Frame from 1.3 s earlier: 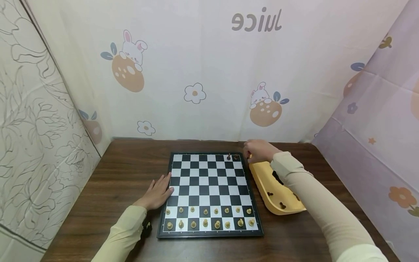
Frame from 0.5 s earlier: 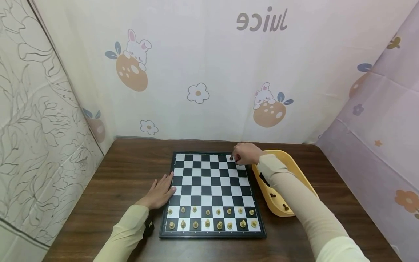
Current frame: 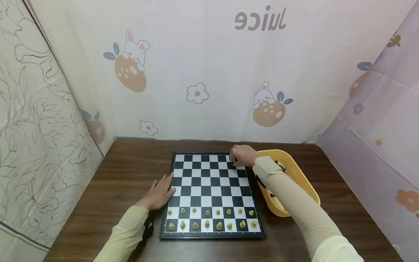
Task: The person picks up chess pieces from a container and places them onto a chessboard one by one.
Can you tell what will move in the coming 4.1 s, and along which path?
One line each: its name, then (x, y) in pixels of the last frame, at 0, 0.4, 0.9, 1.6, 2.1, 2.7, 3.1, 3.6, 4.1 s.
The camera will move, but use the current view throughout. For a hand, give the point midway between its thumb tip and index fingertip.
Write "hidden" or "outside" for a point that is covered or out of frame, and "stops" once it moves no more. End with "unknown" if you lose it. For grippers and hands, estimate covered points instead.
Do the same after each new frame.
right hand: (240, 164) (238, 165) (239, 165) (240, 164) (251, 158) (268, 156) (275, 158) (283, 167) (291, 176)

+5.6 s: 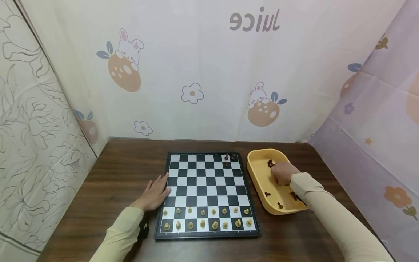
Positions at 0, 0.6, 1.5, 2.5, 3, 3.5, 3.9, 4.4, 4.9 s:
dark brown chess pawn: hidden (276, 180) (273, 169) (268, 162) (259, 159) (249, 157) (241, 160) (237, 162) (236, 163)
right hand: (288, 179) (286, 179) (284, 173) (276, 164) (267, 161) (257, 158) (249, 159) (243, 163) (242, 164)

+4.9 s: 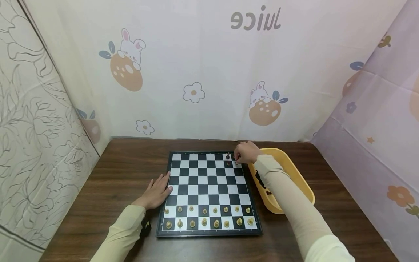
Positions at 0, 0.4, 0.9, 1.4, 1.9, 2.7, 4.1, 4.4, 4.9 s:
right hand: (243, 163) (244, 164) (245, 164) (247, 163) (253, 158) (268, 156) (288, 171) (289, 175) (292, 176)

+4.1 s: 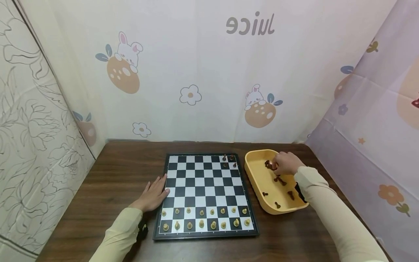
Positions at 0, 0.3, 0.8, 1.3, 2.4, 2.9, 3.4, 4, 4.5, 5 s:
dark brown chess pawn: (276, 179) (276, 179) (276, 179) (276, 178) (269, 168) (261, 163) (251, 160) (235, 160) (227, 161) (225, 162)
right hand: (283, 172) (284, 175) (287, 176) (286, 177) (277, 168) (270, 164) (260, 161) (243, 160) (234, 162) (233, 162)

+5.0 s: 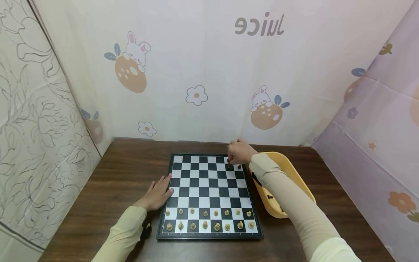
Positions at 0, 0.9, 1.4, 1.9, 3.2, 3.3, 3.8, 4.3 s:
dark brown chess pawn: (230, 163) (221, 166) stops
right hand: (238, 164) (229, 166) (228, 167) (229, 166) (274, 163) (275, 164) (284, 173) (295, 178)

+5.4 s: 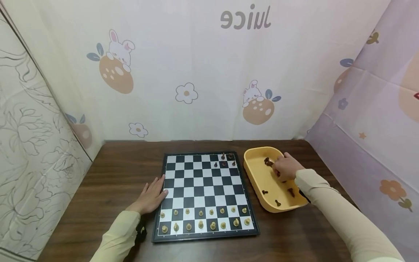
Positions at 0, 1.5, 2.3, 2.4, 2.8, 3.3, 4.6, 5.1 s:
dark brown chess piece: (283, 180) (276, 175) (269, 166) (268, 166) (265, 162) (261, 160) (234, 156) (230, 153)
right hand: (287, 177) (285, 174) (281, 167) (281, 166) (274, 166) (269, 163) (242, 156) (238, 153)

